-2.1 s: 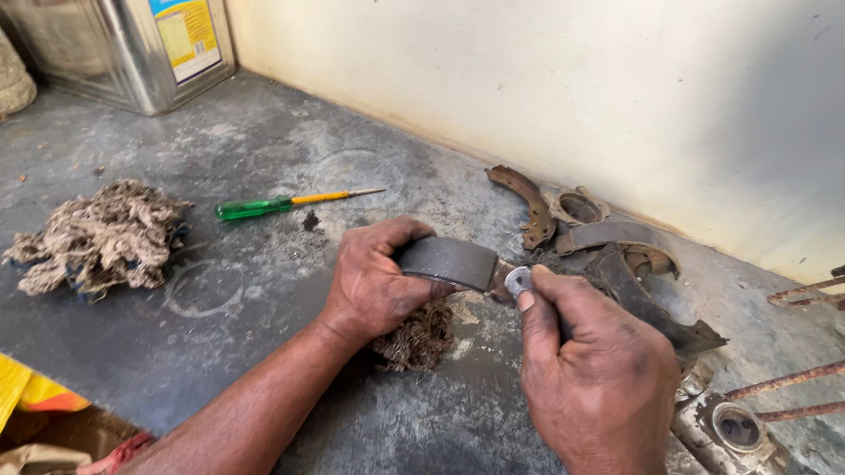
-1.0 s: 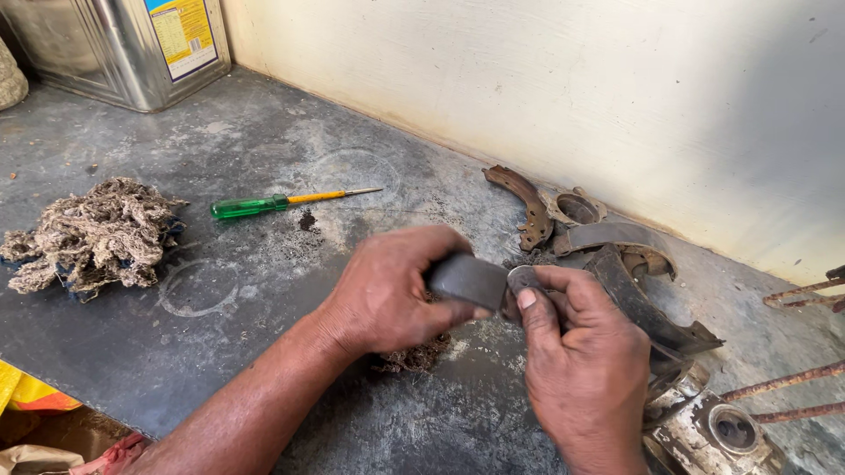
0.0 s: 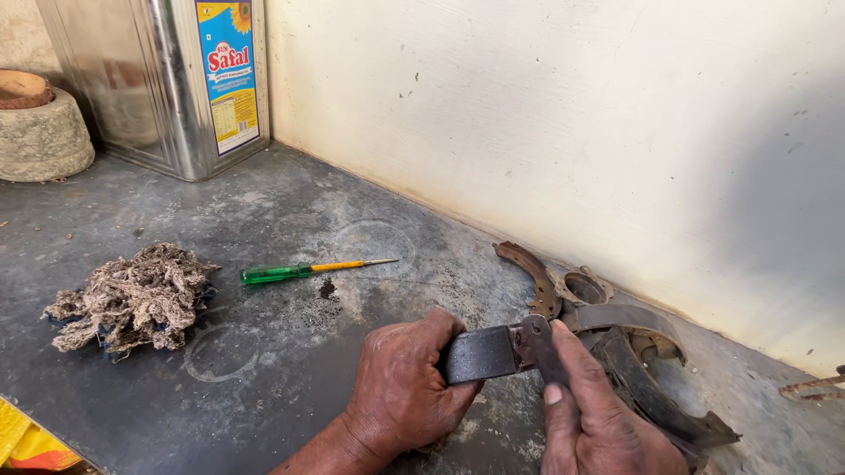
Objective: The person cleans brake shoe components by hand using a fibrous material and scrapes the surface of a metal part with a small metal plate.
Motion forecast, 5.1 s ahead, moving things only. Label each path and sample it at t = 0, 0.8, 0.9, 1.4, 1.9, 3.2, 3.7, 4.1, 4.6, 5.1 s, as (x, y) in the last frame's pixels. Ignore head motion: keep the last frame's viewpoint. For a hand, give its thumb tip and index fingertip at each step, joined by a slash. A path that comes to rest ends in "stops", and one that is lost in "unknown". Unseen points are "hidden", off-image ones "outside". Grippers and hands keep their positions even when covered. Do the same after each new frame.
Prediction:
curved dark brake shoe: (478, 355) (483, 360) (481, 368) (483, 366) (490, 364) (464, 351) (473, 377) (472, 360) (475, 367) (475, 366)
flat metal file: (545, 356) (527, 370) (525, 386) (533, 385) (537, 368) (551, 384) (547, 393) (525, 375) (527, 403) (529, 420)
right hand: (560, 388)/(565, 328) (532, 388)/(538, 322) (539, 386)/(549, 319) (535, 406)/(540, 333) (540, 394)/(549, 326) (549, 414)/(583, 337) (541, 411)/(565, 337) (532, 413)/(546, 344) (524, 423)/(547, 358) (531, 421)/(543, 352)

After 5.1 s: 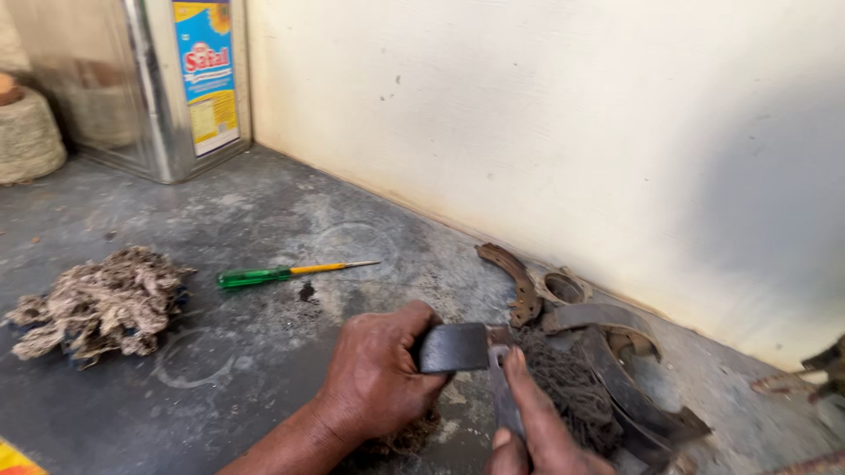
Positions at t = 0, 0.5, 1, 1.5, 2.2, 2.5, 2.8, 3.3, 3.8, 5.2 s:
curved dark brake shoe: (452, 348) (461, 371) (459, 381) (428, 365) (424, 356) (420, 356) (418, 360) (416, 357) (413, 356) (427, 371)
flat metal file: (506, 400) (521, 384) (508, 399) (488, 420) (461, 402) (457, 395) (462, 394) (456, 389) (437, 387) (458, 379)
left hand: (450, 346)/(429, 329) (459, 375)/(441, 353) (448, 406)/(441, 371) (426, 389)/(402, 371) (404, 383)/(404, 362) (408, 385)/(400, 365) (401, 385)/(396, 360) (399, 384)/(394, 362) (410, 387)/(404, 360) (432, 399)/(427, 372)
right hand: (507, 401)/(519, 334) (501, 393)/(519, 323) (505, 410)/(523, 354) (490, 410)/(510, 374) (462, 407)/(482, 357) (455, 408)/(478, 365) (461, 399)/(478, 356) (456, 394)/(471, 352) (437, 401)/(454, 354) (456, 396)/(462, 336)

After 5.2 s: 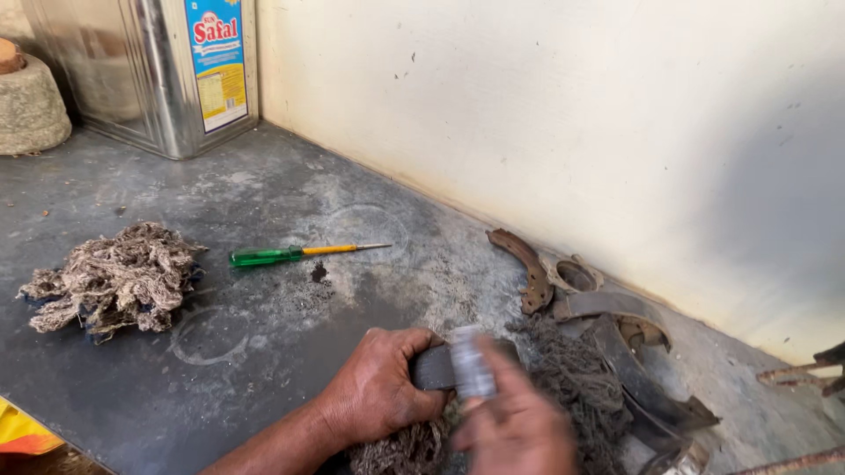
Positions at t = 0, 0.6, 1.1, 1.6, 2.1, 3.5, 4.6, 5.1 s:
curved dark brake shoe: (440, 367) (455, 360) (448, 346) (438, 327) (455, 337) (440, 361) (414, 332) (451, 323)
flat metal file: (474, 376) (454, 377) (541, 369) (546, 445) stops
small brown wad of cotton waste: (399, 451) (399, 451) (399, 451) (399, 451) (410, 367) (525, 344) (522, 391) (510, 379)
left hand: (445, 395)/(439, 368) (443, 396)/(440, 363) (444, 382)/(436, 347) (403, 294)/(434, 320) (414, 310)/(447, 337) (404, 297)/(429, 351) (343, 246)/(402, 302) (407, 289)/(454, 320)
right hand: (469, 392)/(474, 332) (451, 387)/(455, 319) (535, 376)/(551, 332) (414, 449)/(414, 416) (414, 404)/(410, 363) (526, 349)/(526, 336) (512, 396)/(484, 362) (469, 377)/(464, 348)

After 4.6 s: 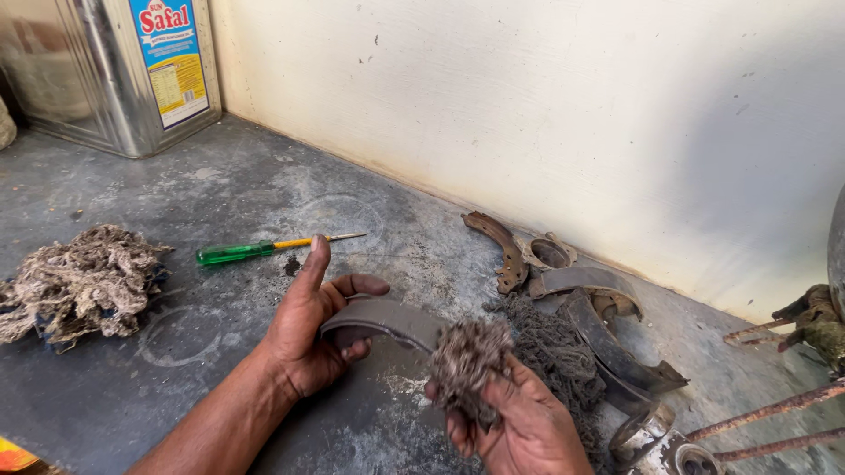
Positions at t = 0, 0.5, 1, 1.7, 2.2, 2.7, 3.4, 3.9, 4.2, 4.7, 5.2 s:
curved dark brake shoe: (389, 321) (425, 309) (394, 318) (413, 306) (416, 319) (393, 327) (400, 330) (404, 352) (415, 358) (413, 369) (410, 380)
small brown wad of cotton waste: (469, 365) (451, 354) (457, 360) (443, 360) (445, 372) (472, 369) (416, 411) (443, 356) (451, 354) (445, 362) (452, 345)
left hand: (313, 238)/(377, 291) (379, 278)/(429, 307) (375, 286)/(413, 294) (400, 293)/(428, 310) (399, 295)/(432, 332) (385, 285)/(420, 316) (397, 294)/(424, 332) (412, 309)/(456, 352) (422, 322)/(458, 350) (429, 322)/(455, 351) (434, 331)/(458, 353)
right hand: (487, 378)/(460, 347) (444, 361)/(439, 334) (458, 357)/(452, 334) (405, 385)/(406, 344) (407, 394)/(396, 354) (434, 364)/(430, 339) (411, 436)/(399, 415) (416, 390)/(412, 355) (437, 384)/(434, 350) (437, 377)/(440, 346) (447, 384)/(444, 347)

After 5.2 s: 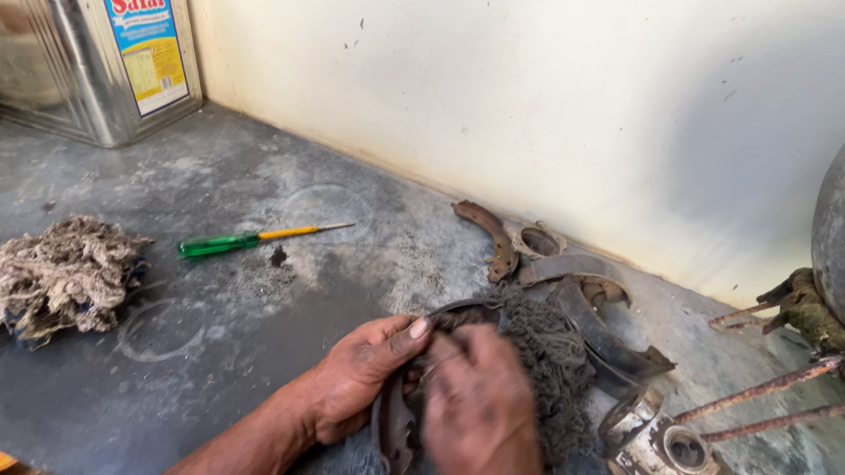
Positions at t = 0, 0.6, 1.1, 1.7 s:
curved dark brake shoe: (403, 369) (397, 398) (390, 338) (377, 317)
small brown wad of cotton waste: (449, 330) (438, 318) (543, 315) (384, 393)
left hand: (428, 319)/(451, 342) (433, 366)/(452, 336) (416, 312)/(428, 320) (385, 274)/(393, 304)
right hand: (441, 372)/(438, 336) (434, 341)/(432, 309) (549, 324)/(554, 308) (413, 433)/(388, 409)

